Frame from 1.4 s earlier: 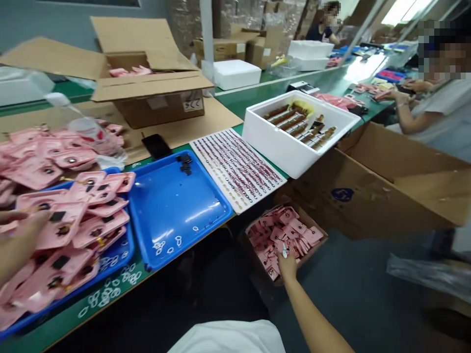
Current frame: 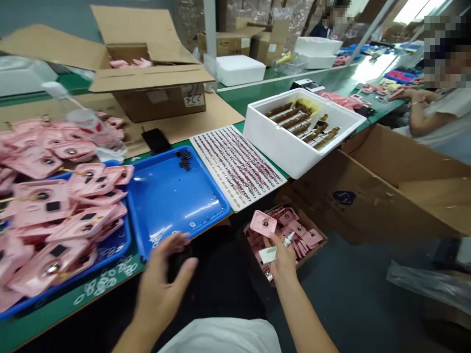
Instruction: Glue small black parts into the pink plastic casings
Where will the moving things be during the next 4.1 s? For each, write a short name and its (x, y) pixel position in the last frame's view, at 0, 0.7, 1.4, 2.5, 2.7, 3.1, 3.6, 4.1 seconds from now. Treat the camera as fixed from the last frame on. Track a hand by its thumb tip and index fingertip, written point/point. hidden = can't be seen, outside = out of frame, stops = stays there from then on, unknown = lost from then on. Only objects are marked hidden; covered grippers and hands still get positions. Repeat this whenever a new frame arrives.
white glue tube: (278, 248) (128, 348) outside (117, 344) (112, 348) outside (173, 201) (180, 168)
pink plastic casing: (263, 224) (132, 320) (131, 328) (136, 324) (136, 320) (145, 307) (154, 289) (139, 286)
left hand: (204, 257)/(188, 231) outside/(124, 299) outside/(122, 296) outside/(129, 288) (14, 352)/(127, 291) (38, 329)/(136, 281) (90, 284)/(148, 263) (57, 293)/(131, 260)
right hand: (270, 229)/(273, 236) outside outside outside outside outside (154, 211)/(173, 208) (175, 176)/(181, 172)

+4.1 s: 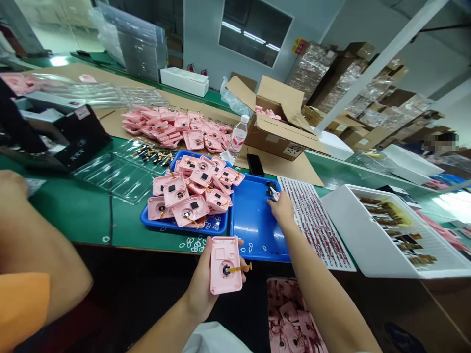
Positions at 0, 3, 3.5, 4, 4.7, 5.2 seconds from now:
white glue tube: (274, 194) hidden (273, 294) (230, 283) (232, 281) (233, 280)
pink plastic casing: (225, 265) (211, 181) stops
pink plastic casing: hidden hidden (243, 314) (216, 274) (220, 275) (222, 276)
left hand: (214, 234)/(243, 243) (204, 210)/(198, 198) (263, 292)/(266, 303) (204, 240)/(236, 250) (207, 246)/(238, 247) (207, 247)/(239, 247)

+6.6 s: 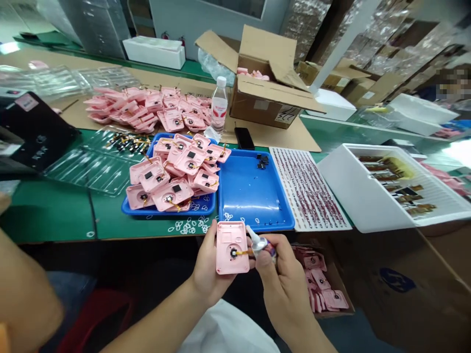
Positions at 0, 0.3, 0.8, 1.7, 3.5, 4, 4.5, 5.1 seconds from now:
white glue tube: (261, 245) (285, 177) (263, 163) (272, 225) (331, 277) (313, 267) (250, 270) (237, 273)
pink plastic casing: (232, 247) (233, 235) (222, 221) (222, 240) hidden hidden hidden hidden
pink plastic casing: hidden hidden hidden hidden (310, 262) (254, 274) (221, 267) (217, 270)
left hand: (219, 221)/(246, 229) (226, 215)/(245, 217) (213, 203)/(233, 203) (221, 219)/(230, 219) unknown
right hand: (254, 248)/(253, 245) (273, 175)/(278, 179) (259, 168)/(262, 164) (244, 221)/(255, 221) (317, 259)/(319, 269) (291, 252)/(297, 261) (242, 269)/(246, 270) (228, 273)/(235, 276)

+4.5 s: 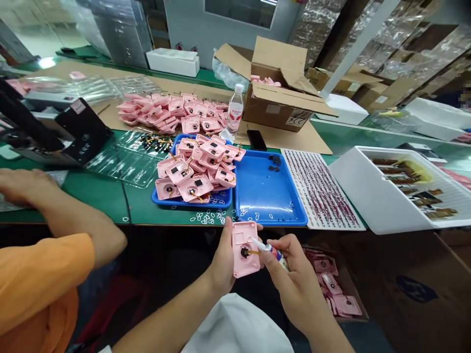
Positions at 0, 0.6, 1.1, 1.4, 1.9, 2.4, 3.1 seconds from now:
white glue tube: (271, 253) (259, 255) (260, 255) (263, 256) (278, 237) (275, 162) (262, 218)
pink plastic casing: (245, 248) (241, 250) (245, 251) (245, 251) (247, 239) (241, 221) (249, 225)
left hand: (231, 213)/(261, 229) (228, 216)/(259, 228) (233, 218)/(262, 229) (232, 215)/(263, 227) (238, 210)/(265, 220) (233, 200)/(254, 204) (237, 201)/(259, 205)
right hand: (264, 250)/(266, 254) (251, 253)/(257, 258) (253, 255)/(259, 261) (256, 255)/(261, 259) (257, 243)/(270, 226) (270, 160)/(273, 162) (250, 221)/(253, 215)

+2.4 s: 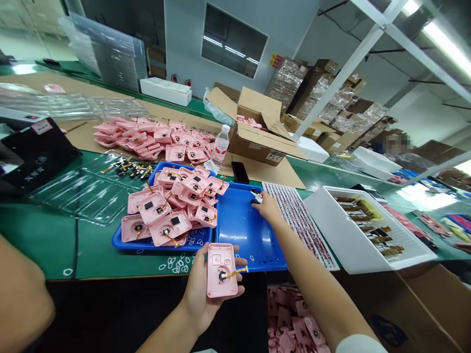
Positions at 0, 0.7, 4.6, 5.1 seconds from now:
white glue tube: (258, 197) (244, 270) hidden (272, 308)
pink plastic casing: (222, 270) (230, 278) hidden hidden
right hand: (253, 195)/(257, 197) (232, 274)/(235, 266) unknown

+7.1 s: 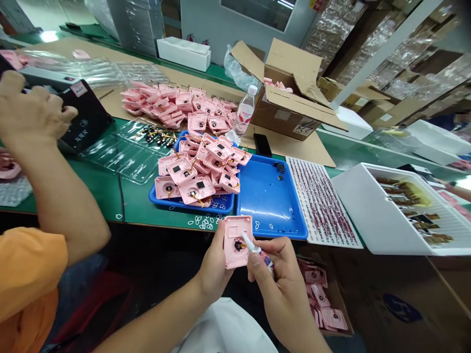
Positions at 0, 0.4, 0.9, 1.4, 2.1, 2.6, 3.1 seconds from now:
white glue tube: (259, 253) (273, 236) (279, 212) (284, 173) (270, 211) (265, 222) (309, 224)
pink plastic casing: (238, 241) (247, 231) (255, 217) (254, 209) (257, 220) (252, 232) (202, 187)
small black square part: hidden hidden hidden hidden (256, 207) (230, 196) (201, 183)
left hand: (223, 217)/(253, 232) (237, 210)/(259, 213) (249, 200)/(266, 204) (247, 195)/(264, 201) (249, 205)/(266, 208) (257, 215)/(263, 221) (207, 183)/(199, 191)
right hand: (255, 252)/(256, 254) (260, 233)/(265, 227) (268, 215)/(271, 209) (281, 176)/(285, 176) (261, 214)/(261, 207) (255, 224)/(259, 225) (292, 213)/(299, 227)

